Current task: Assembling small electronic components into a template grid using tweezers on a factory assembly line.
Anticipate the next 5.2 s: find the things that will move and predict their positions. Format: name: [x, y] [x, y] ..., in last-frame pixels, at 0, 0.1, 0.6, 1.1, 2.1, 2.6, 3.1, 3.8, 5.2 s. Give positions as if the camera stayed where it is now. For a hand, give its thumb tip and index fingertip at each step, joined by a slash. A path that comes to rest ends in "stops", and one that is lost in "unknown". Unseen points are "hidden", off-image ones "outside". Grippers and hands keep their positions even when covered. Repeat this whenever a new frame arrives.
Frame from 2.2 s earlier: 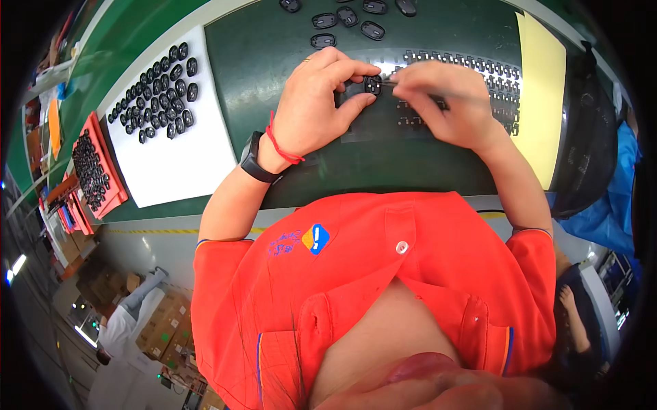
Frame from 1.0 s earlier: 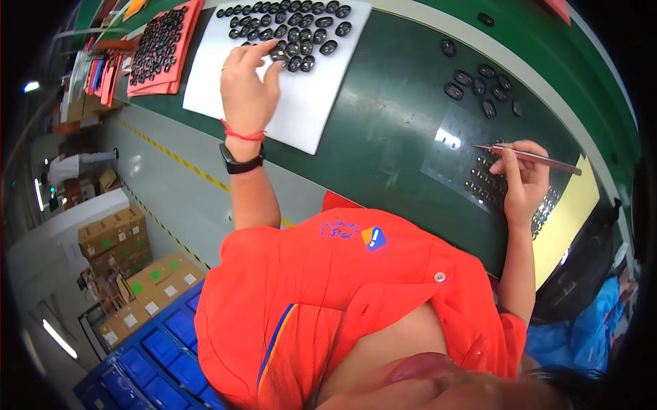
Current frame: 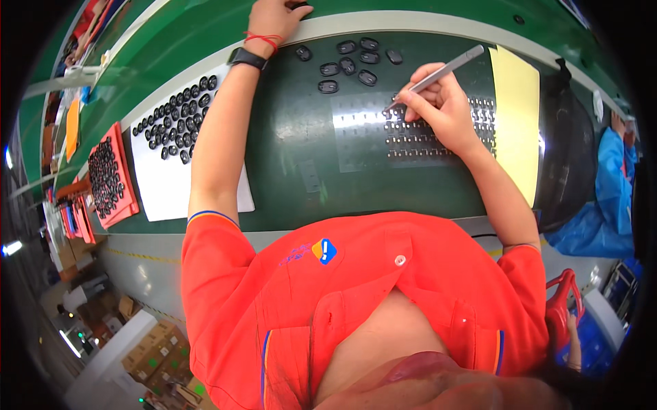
metal tweezers: [433, 78] [440, 75] [438, 75] [440, 74] [438, 78] [431, 83] [430, 85] [437, 111] [439, 83]
black oval plastic shell: [298, 4] [311, 9] [377, 132] [379, 133] [375, 122] [375, 121] [375, 122] [374, 124] [190, 179]
left hand: [308, 9]/[298, 3] [326, 16]/[318, 9] [373, 144]/[385, 126] [374, 143]/[386, 128] [370, 135]/[380, 112] [373, 137]/[380, 112] unknown
right hand: [409, 95]/[415, 79] [413, 92]/[420, 78] [410, 93]/[417, 82] [415, 92]/[420, 81] [426, 86]/[425, 75] [406, 102]/[408, 88] [406, 104]/[408, 90] [404, 119]/[407, 109] [412, 94]/[415, 82]

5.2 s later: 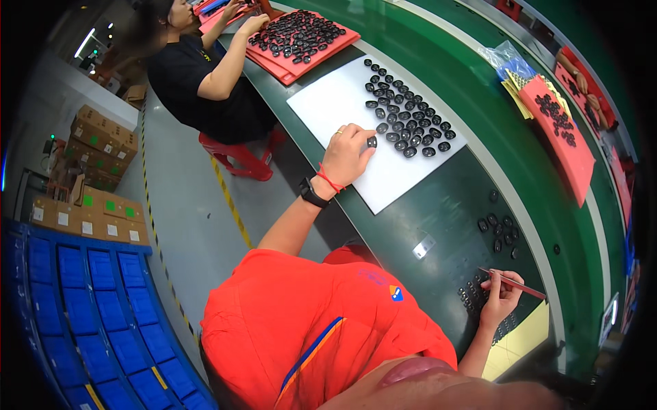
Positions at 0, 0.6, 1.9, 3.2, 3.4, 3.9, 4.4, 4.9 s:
metal tweezers: [513, 284] [519, 284] [522, 288] [519, 300] [518, 300] [521, 297] [519, 293] [519, 289]
left hand: [373, 150]/[375, 133] [297, 35]/[296, 21] [416, 310]/[425, 304] [415, 315]/[429, 317] [418, 317]/[422, 306] [417, 311]/[432, 314] [372, 81]/[370, 65] [320, 95]/[296, 86]
right hand: [498, 273]/[505, 271] [509, 275]/[516, 272] [522, 285]/[526, 279] [515, 300]/[520, 295] [514, 299]/[518, 294] [519, 295]/[522, 289] [513, 289]/[517, 284] [515, 285]/[517, 280]

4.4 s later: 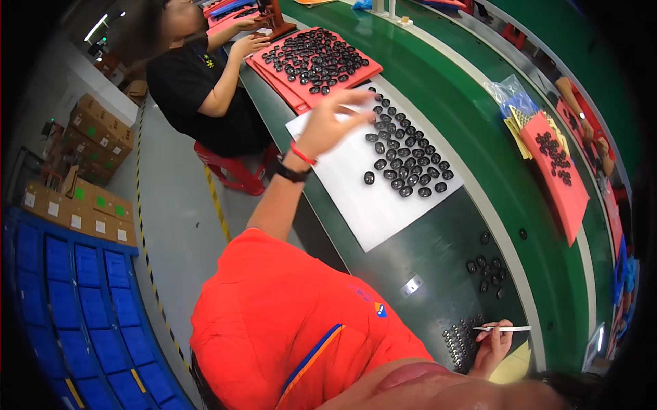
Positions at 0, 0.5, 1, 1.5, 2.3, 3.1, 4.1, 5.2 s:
stack of red foam trays with black shells: [314, 63] [314, 63] [314, 63] [315, 66] [322, 62] [328, 61] [330, 63] [321, 73]
left hand: [374, 116]/[374, 98] [319, 121]/[295, 109] [321, 122]/[299, 106] [278, 92]/[279, 94] [317, 89]/[321, 93] [282, 81]/[282, 84] [266, 74]/[263, 77] [277, 107]/[280, 106]

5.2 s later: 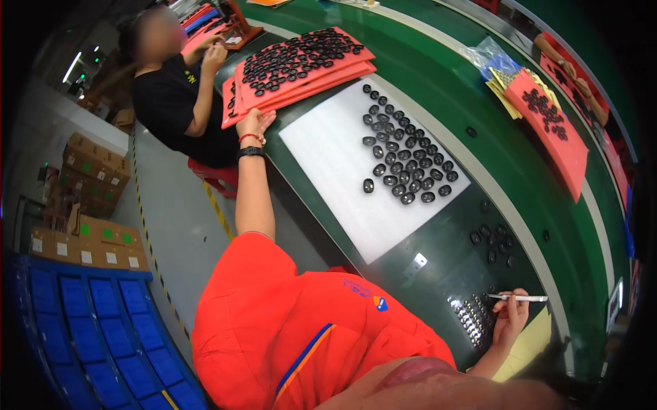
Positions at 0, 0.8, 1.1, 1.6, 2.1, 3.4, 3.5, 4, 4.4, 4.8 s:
metal tweezers: [518, 297] [536, 310] [560, 324] [527, 304] [549, 363] hidden hidden [558, 300] [515, 301] [510, 299]
black oval plastic shell: hidden hidden hidden hidden hidden [432, 96] [432, 96] [432, 96] [432, 96] [468, 116]
left hand: [259, 111]/[262, 109] [374, 100]/[373, 108] [440, 245]/[440, 242] [433, 304]/[433, 299] [434, 292]/[436, 292] outside [227, 407]/[262, 403] [453, 246]/[455, 241] [501, 175]/[510, 162] [419, 83]/[416, 76]
right hand: [513, 295]/[516, 288] [541, 310]/[537, 306] [569, 331]/[566, 324] [538, 299]/[527, 302] [530, 387]/[504, 389] unknown

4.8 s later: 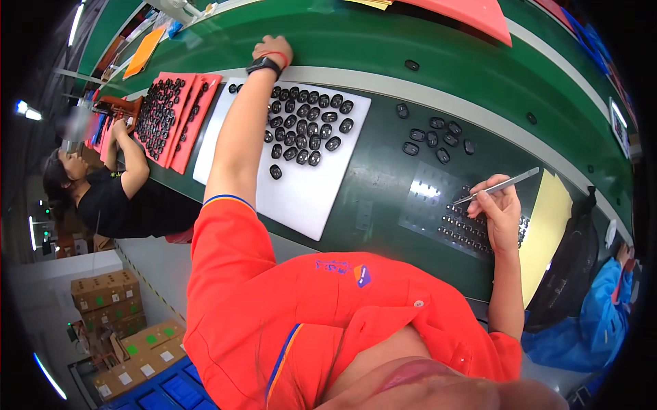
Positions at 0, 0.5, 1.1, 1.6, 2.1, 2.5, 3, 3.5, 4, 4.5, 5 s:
black oval plastic shell: [316, 44] [375, 38] hidden hidden [406, 109] [418, 123] stops
black oval plastic shell: [412, 65] [412, 65] [401, 74] [414, 110] [427, 155] [435, 195] [435, 207] [439, 201] stops
left hand: [283, 44]/[278, 40] [383, 43]/[378, 41] [394, 67]/[386, 61] [395, 67]/[389, 59] [424, 122]/[423, 115] [427, 194]/[432, 188] [421, 219]/[431, 198] [424, 214]/[434, 196] stops
right hand: [481, 190]/[487, 179] [477, 195]/[483, 185] [475, 194]/[481, 184] [476, 195]/[481, 185] [475, 189]/[475, 180] [467, 186]/[472, 174] [466, 192]/[472, 182] stops

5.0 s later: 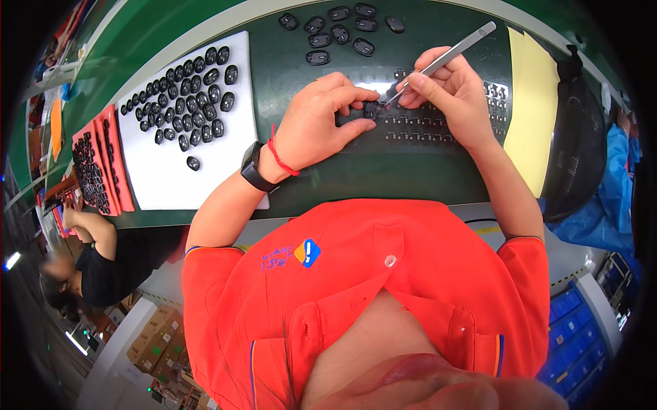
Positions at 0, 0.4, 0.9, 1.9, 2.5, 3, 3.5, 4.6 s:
metal tweezers: [439, 64] [431, 61] [431, 63] [433, 109] [456, 96] [444, 84] [439, 70] [440, 72]
black oval plastic shell: [371, 110] [372, 110] [372, 110] [378, 113] [376, 112] [377, 111] [317, 90] hidden
left hand: [368, 126]/[376, 100] [367, 123]/[378, 99] [367, 122]/[379, 98] [370, 122]/[383, 100] [373, 125]/[379, 103] [373, 125]/[380, 102] [321, 102]/[316, 83] outside
right hand: [419, 76]/[417, 64] [403, 82]/[404, 68] [401, 84]/[402, 70] [402, 113]/[404, 103] [412, 106]/[413, 97] [410, 104]/[412, 93] [418, 82]/[417, 70] [414, 89]/[417, 72]

